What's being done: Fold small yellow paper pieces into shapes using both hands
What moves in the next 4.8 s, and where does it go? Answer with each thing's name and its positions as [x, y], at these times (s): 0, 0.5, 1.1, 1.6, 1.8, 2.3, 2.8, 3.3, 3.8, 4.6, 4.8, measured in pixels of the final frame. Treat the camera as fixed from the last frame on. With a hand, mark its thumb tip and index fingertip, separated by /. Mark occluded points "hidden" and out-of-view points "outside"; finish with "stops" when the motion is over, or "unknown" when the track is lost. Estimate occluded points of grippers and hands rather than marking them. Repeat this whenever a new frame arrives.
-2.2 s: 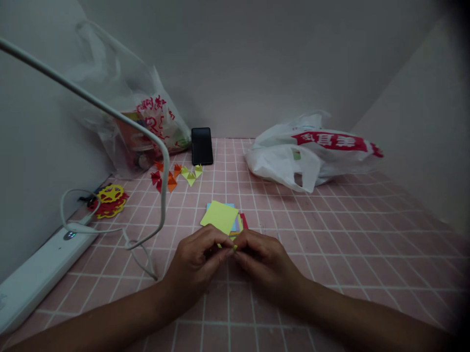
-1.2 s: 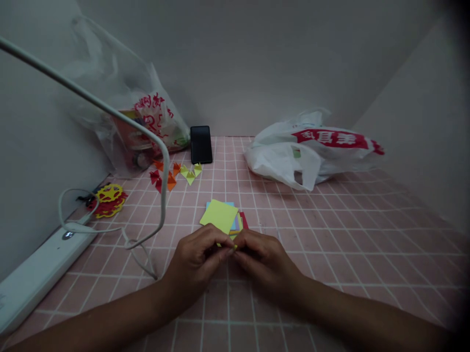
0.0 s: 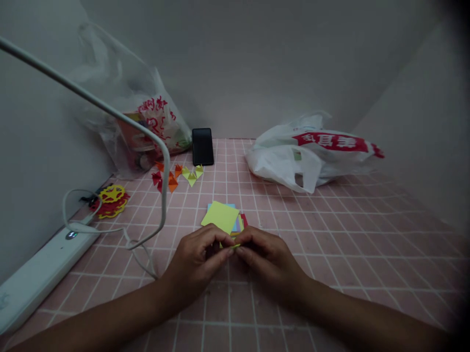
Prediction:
small folded yellow paper: [234, 245] [231, 254] [233, 259] [232, 260] [232, 260] [233, 260] [234, 257] stops
left hand: [229, 248]/[233, 248] [232, 247]/[229, 250] [236, 249]/[229, 251] [231, 251]/[232, 256] [230, 254]/[229, 259] [231, 253]/[228, 257] [233, 248]/[232, 249] [229, 248]/[232, 251] [229, 251]/[230, 256] [229, 247]/[231, 250] [230, 248]/[234, 251]
right hand: [236, 248]/[233, 253] [236, 249]/[235, 258] [235, 249]/[234, 259] [234, 252]/[238, 263] [234, 252]/[238, 262] [233, 254]/[239, 264] [236, 247]/[240, 256] [235, 249]/[239, 259] [235, 250]/[236, 261] [235, 251]/[240, 260] [234, 252]/[242, 262]

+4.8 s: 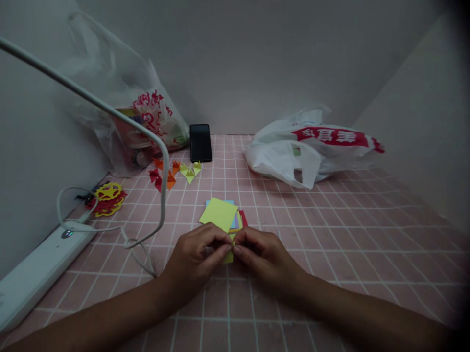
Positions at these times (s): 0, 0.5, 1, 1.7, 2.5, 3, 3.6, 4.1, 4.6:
small folded yellow paper: [230, 253] [230, 254] [230, 249] [230, 244] [230, 241] [230, 243] [231, 250] [233, 253] [233, 257]
left hand: [228, 245]/[232, 247] [228, 248]/[229, 252] [227, 246]/[228, 241] [223, 248]/[228, 246] [224, 243]/[224, 258] [225, 250]/[221, 267] [230, 243]/[229, 249] stops
right hand: [233, 248]/[240, 258] [233, 248]/[237, 260] [236, 245]/[234, 245] [236, 242]/[231, 245] [238, 237]/[238, 244] [234, 243]/[240, 256] [238, 232]/[240, 244] [232, 244]/[238, 253] [234, 247]/[240, 257]

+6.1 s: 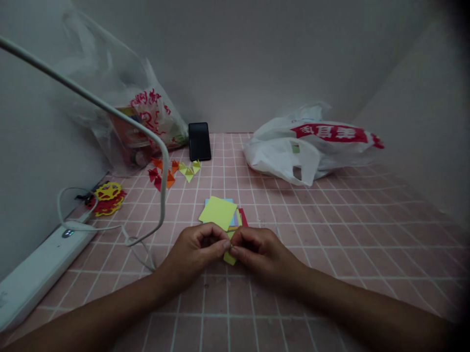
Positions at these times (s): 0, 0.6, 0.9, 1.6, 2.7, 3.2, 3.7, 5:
small folded yellow paper: [230, 254] [230, 247] [230, 247] [231, 237] [231, 245] [231, 246] [228, 236] [229, 241]
right hand: [229, 250]/[236, 259] [231, 242]/[239, 254] [232, 243]/[245, 256] [232, 238]/[241, 248] [236, 234]/[238, 238] [232, 236]/[237, 240] [232, 241]/[237, 243] [228, 242]/[234, 239]

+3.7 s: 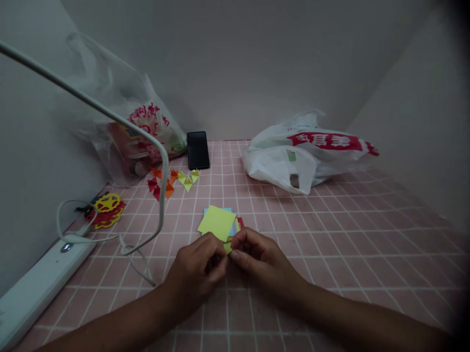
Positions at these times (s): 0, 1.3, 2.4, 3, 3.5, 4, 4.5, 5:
small folded yellow paper: [227, 248] [227, 253] [229, 259] stops
left hand: [223, 255]/[223, 265] [227, 251]/[228, 259] [229, 257]/[228, 263] [228, 255]/[227, 263] [229, 257]/[227, 267] [228, 258]/[226, 264] [230, 254]/[227, 257] [230, 254]/[229, 257]

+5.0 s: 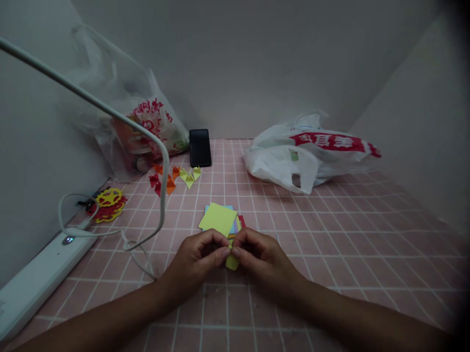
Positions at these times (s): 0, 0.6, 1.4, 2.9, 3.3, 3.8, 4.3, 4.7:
left hand: [231, 250]/[230, 253] [230, 250]/[229, 256] [230, 253]/[229, 258] [229, 250]/[227, 254] [228, 250]/[225, 255] [233, 251]/[222, 256] [236, 261]/[228, 268] [235, 259]/[224, 265]
right hand: [230, 250]/[238, 258] [233, 247]/[239, 257] [233, 252]/[240, 261] [230, 256]/[236, 263] [227, 261]/[237, 269] [230, 247]/[240, 259] [231, 244]/[238, 258] [229, 249]/[238, 257]

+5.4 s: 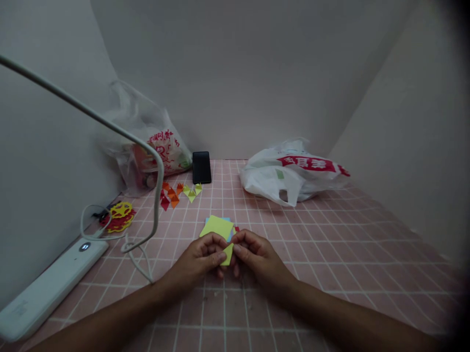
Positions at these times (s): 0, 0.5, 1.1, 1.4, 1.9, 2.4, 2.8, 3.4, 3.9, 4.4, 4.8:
small folded yellow paper: [228, 254] [228, 253] [229, 255] [230, 255] [230, 257] [229, 254] [229, 248] [220, 260] [213, 259] [208, 255] [217, 250]
left hand: [229, 253]/[226, 250] [228, 252]/[224, 247] [228, 254]/[225, 247] [229, 255]/[226, 255] [229, 257]/[224, 252] [231, 254]/[225, 263] [228, 252]/[223, 259] [226, 253]/[221, 257] [218, 249]/[214, 260] [212, 242]/[213, 235] [218, 244]/[217, 236]
right hand: [231, 245]/[233, 250] [232, 245]/[231, 248] [231, 246]/[236, 252] [234, 241]/[237, 254] [232, 241]/[237, 256] [232, 242]/[237, 258] [225, 258]/[235, 265] [227, 264]/[231, 272] [219, 270]/[225, 277] [211, 254]/[218, 261] [218, 253]/[227, 259]

